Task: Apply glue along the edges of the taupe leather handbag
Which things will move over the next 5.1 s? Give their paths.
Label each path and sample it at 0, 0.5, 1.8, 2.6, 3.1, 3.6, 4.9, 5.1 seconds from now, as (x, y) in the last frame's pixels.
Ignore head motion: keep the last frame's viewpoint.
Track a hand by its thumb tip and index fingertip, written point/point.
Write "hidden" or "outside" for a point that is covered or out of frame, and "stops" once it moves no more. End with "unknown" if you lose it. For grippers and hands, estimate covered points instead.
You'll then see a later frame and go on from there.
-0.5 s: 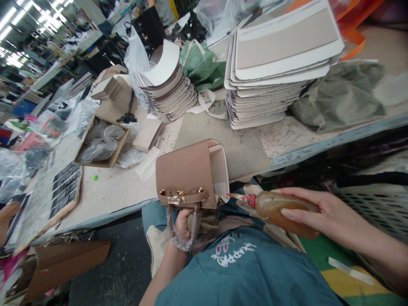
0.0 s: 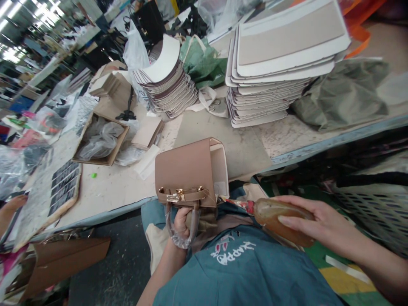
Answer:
taupe leather handbag with gold clasp: (188, 175) (188, 177) (187, 182) (184, 181) (183, 171) (182, 159) stops
amber glue bottle with red nozzle: (279, 218) (268, 208) (259, 194) (257, 186) (250, 188) (247, 185) (248, 174) (246, 167)
left hand: (196, 206)/(198, 204) (192, 208)/(192, 202) (184, 208)/(183, 201) (179, 209)/(179, 206) unknown
right hand: (281, 219)/(269, 203) (269, 212)/(260, 195) (260, 194)/(254, 184) (257, 186)/(253, 177) (250, 188)/(246, 179) (248, 187)/(244, 175) (250, 176)/(246, 164) (249, 171)/(245, 160)

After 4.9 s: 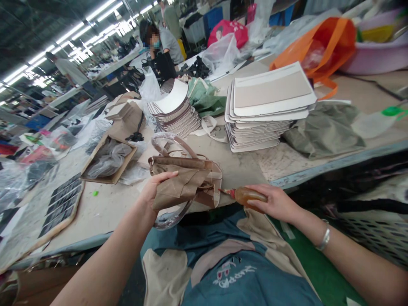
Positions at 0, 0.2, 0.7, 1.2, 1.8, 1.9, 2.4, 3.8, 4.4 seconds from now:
amber glue bottle with red nozzle: (249, 197) (246, 190) (247, 188) (250, 175) (250, 173) (250, 172) (250, 173) (250, 176) (250, 178)
left hand: (177, 176)/(185, 173) (178, 175)/(185, 172) (180, 170)/(186, 168) (180, 170)/(186, 167) (179, 171)/(185, 167) (178, 172)/(185, 167) (178, 172)/(183, 168) (180, 169)/(186, 167) (181, 169)/(188, 165)
right hand: (250, 199)/(245, 187) (249, 194)/(245, 183) (250, 192)/(246, 179) (257, 185)/(251, 164) (256, 182)/(250, 163) (256, 181)/(251, 162) (256, 182)/(251, 163) (253, 183)/(249, 165) (253, 184)/(248, 169)

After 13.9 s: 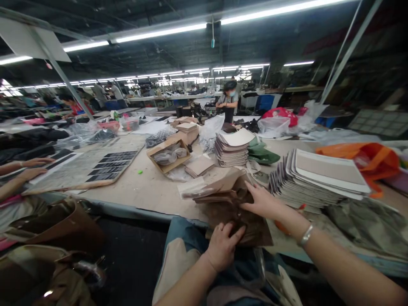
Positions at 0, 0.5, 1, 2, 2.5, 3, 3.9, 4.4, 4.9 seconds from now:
taupe leather handbag with gold clasp: (235, 211) (240, 233) (246, 235) (229, 228) (232, 227) (225, 224) (225, 223) (231, 221) (247, 231)
left hand: (233, 242)/(244, 226) (217, 243)/(201, 215) (231, 235)/(232, 229) (207, 265)/(203, 251) (221, 255)/(225, 251) (229, 247)/(233, 248) (242, 248)/(253, 256) (243, 259)/(246, 258) (256, 266)/(260, 274)
right hand: (242, 203)/(242, 183) (254, 232)/(254, 224) (261, 248)/(257, 239) (247, 251)/(245, 237) (253, 255)/(245, 240) (247, 252)/(240, 235) (252, 256)/(248, 259) (266, 265)/(262, 255) (259, 267)/(258, 272)

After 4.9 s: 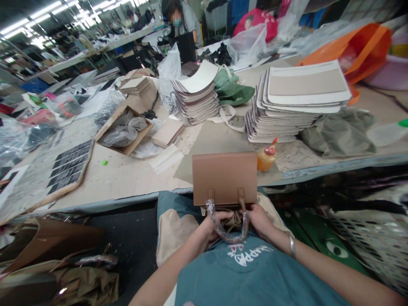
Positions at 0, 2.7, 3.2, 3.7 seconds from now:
amber glue bottle with red nozzle: (266, 158) (265, 156) (252, 176) (224, 219)
taupe leather handbag with gold clasp: (224, 183) (187, 178) (176, 172) (181, 172)
left hand: (234, 210)/(238, 214) (160, 209)/(166, 202) (150, 205)/(158, 196) (156, 203)/(165, 195)
right hand: (237, 209)/(238, 211) (251, 167)/(272, 152) unknown

